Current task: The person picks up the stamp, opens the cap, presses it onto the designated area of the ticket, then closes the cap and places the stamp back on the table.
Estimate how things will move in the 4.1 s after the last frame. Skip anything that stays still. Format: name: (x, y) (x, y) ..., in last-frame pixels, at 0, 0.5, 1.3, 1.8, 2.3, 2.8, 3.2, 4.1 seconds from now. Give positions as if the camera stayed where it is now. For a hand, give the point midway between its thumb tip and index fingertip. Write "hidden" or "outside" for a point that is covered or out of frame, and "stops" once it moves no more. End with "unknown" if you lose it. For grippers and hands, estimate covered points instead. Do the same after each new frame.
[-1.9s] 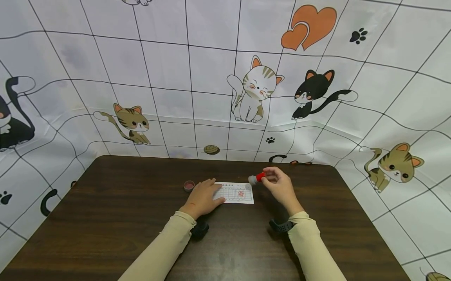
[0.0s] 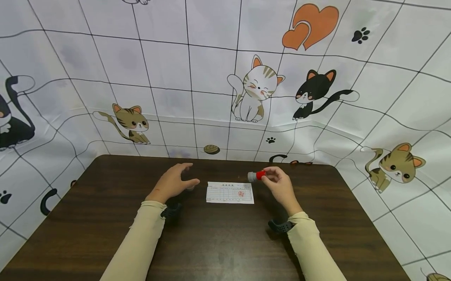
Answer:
round translucent stamp cap: (190, 187) (189, 185) (189, 185) (190, 181) (190, 178) (191, 174) (193, 174) (196, 172)
left hand: (193, 173) (190, 182) (189, 186) (190, 182) (190, 178) (192, 174) (192, 173) (196, 171)

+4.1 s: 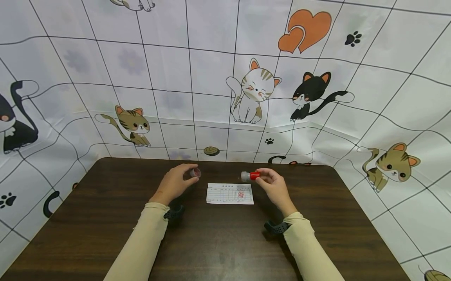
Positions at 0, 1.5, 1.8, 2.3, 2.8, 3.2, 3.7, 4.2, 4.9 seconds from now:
red and gray stamp: (251, 176) (248, 176) (246, 177) (244, 177) (241, 179) (238, 179) (235, 179) (231, 178) (231, 179)
round translucent stamp cap: (196, 173) (198, 170) (199, 171) (203, 172) (205, 173) (207, 174) (214, 177) (218, 179) (219, 179)
left hand: (196, 172) (199, 171) (200, 171) (203, 173) (205, 173) (208, 174) (214, 178) (218, 180) (219, 181)
right hand: (253, 175) (250, 176) (250, 176) (248, 176) (244, 178) (242, 179) (238, 178) stops

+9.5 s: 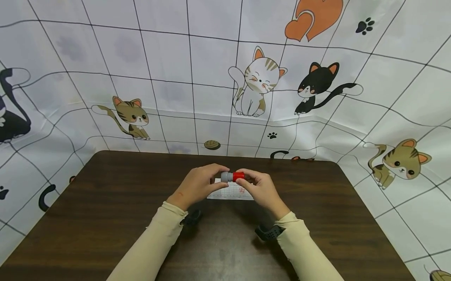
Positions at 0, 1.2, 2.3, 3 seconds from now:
red and gray stamp: (235, 176) (235, 176) (267, 161) (270, 159)
round translucent stamp cap: (224, 176) (224, 176) (261, 163) (265, 163)
left hand: (225, 178) (225, 178) (216, 186) (216, 189)
right hand: (233, 178) (234, 176) (267, 158) (267, 156)

